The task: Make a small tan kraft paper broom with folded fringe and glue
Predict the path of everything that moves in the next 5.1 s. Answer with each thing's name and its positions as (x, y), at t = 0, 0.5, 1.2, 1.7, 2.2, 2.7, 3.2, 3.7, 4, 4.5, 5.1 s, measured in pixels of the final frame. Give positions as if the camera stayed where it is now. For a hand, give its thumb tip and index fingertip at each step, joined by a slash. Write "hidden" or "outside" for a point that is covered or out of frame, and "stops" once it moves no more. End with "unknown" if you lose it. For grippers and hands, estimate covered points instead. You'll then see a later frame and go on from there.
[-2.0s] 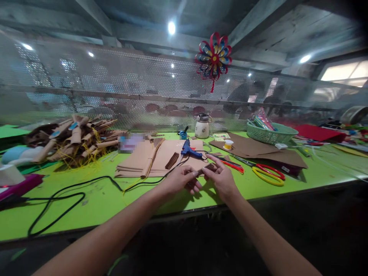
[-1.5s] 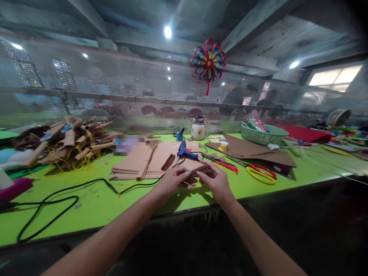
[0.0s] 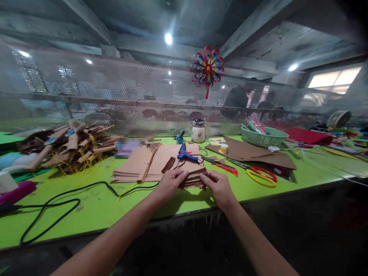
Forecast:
wide pleated kraft paper piece: (194, 179) (197, 181) (196, 181) (196, 181) (195, 179) (196, 178) (195, 177) (196, 175) (192, 171) (185, 173) (188, 175)
left hand: (191, 173)/(191, 182) (193, 180)/(191, 183) (191, 176)/(189, 177) (191, 176)/(190, 178) (190, 174)/(188, 178) (191, 176)/(190, 177) (191, 173)/(194, 181) (194, 180)/(189, 182) (193, 177)/(187, 177) stops
right hand: (202, 177)/(198, 178) (203, 175)/(199, 177) (204, 177)/(202, 179) (205, 178)/(203, 179) (200, 181)/(198, 175) (202, 182)/(199, 175) (202, 180)/(202, 178) (204, 182)/(203, 165) (197, 176)/(195, 175) (193, 180)/(192, 182) (195, 177)/(192, 175)

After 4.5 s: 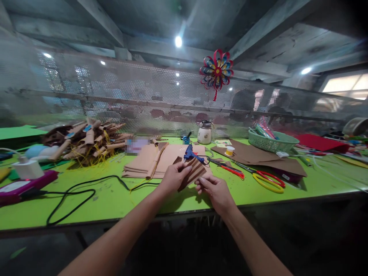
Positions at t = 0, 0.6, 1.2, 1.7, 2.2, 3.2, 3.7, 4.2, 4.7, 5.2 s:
wide pleated kraft paper piece: (193, 172) (195, 174) (194, 176) (196, 175) (197, 181) (202, 183) (196, 173) (197, 166) (197, 169) (190, 161)
left hand: (194, 168)/(191, 173) (197, 170)/(192, 175) (195, 168)/(190, 173) (196, 168)/(193, 174) (198, 173)/(195, 177) (196, 178)/(199, 179) (194, 168)/(195, 166) (195, 171)/(196, 171) (194, 169)/(195, 168) (189, 165)/(189, 165)
right hand: (200, 179)/(199, 181) (202, 176)/(199, 174) (201, 178)/(200, 180) (195, 182)/(193, 176) (203, 168)/(202, 171) (209, 170)/(210, 175) (201, 173)/(198, 171) (199, 173)/(198, 173) (193, 178)/(194, 177) (236, 172)/(233, 175)

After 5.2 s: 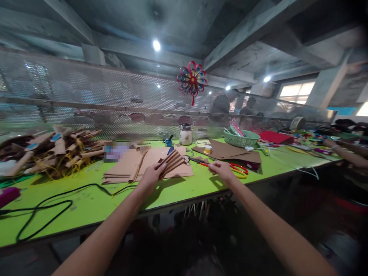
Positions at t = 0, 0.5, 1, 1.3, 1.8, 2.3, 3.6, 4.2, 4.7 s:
wide pleated kraft paper piece: (171, 163) (171, 165) (178, 165) (187, 172) (192, 176) (190, 178) (190, 179) (190, 180) (187, 180)
scissors with red and yellow handles: (228, 167) (232, 170) (247, 209) (210, 220) (201, 219) stops
left hand: (169, 165)/(170, 166) (170, 166)/(171, 167) (175, 168)/(177, 169) (183, 176)/(183, 178) (188, 182)/(188, 185) (193, 189)/(189, 181) stops
right hand: (210, 167)/(208, 171) (239, 176)/(230, 167) (242, 216)/(234, 197) (199, 226)/(201, 212) (194, 211)/(194, 206) (193, 213)/(193, 208) (193, 213)/(195, 207) (194, 213)/(195, 208) (194, 215)/(195, 212)

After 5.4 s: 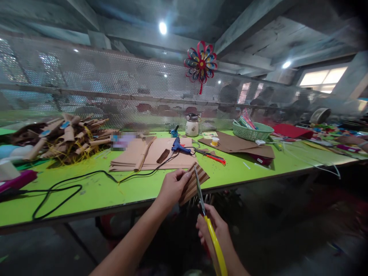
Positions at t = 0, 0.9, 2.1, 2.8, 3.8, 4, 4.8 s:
wide pleated kraft paper piece: (193, 182) (192, 188) (198, 196) (196, 198) (182, 171) (179, 172) (179, 172)
scissors with red and yellow handles: (206, 219) (208, 219) (210, 218) (210, 218) (213, 159) stops
narrow folded kraft paper strip: (163, 156) (163, 156) (163, 156) (163, 156) (163, 156) (162, 154) (160, 148)
left hand: (192, 174)/(193, 179) (196, 177)/(192, 184) (202, 184)/(198, 193) (201, 185)/(197, 194) (186, 166)/(187, 166) (178, 157)/(181, 155) (163, 150)/(159, 154)
right hand: (198, 214)/(197, 208) (201, 213)/(200, 208) (204, 212)/(201, 207) (203, 211)/(201, 207) (212, 163)/(209, 157) (212, 160)/(208, 155) (171, 156)/(168, 157)

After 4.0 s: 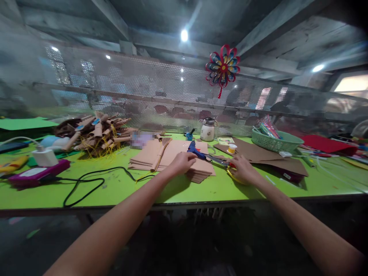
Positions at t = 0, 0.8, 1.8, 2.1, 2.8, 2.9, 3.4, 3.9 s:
narrow folded kraft paper strip: (179, 157) (177, 149) (188, 148) (194, 148) (192, 151) (192, 151) (190, 150) (189, 152)
left hand: (195, 160)/(198, 159) (180, 152)/(174, 156) (191, 152)/(188, 157) (188, 156)/(185, 156) (192, 156)/(188, 157) (191, 156)/(187, 157) (187, 148)/(185, 157) (191, 151)/(192, 155)
right hand: (230, 168)/(226, 162) (188, 159)/(184, 160) (191, 149)/(190, 155) (196, 145)/(196, 152) (192, 148)/(194, 156) (191, 149)/(193, 156) (191, 149)/(193, 156) (189, 151)/(191, 158)

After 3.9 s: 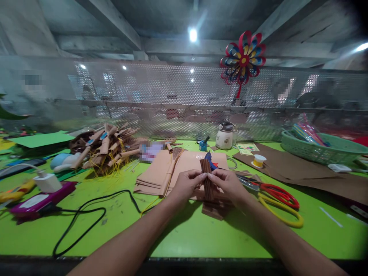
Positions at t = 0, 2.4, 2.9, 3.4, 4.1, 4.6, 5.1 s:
smartphone: (151, 152) (151, 152) (153, 151) (153, 151) (152, 150) (146, 165) (154, 181)

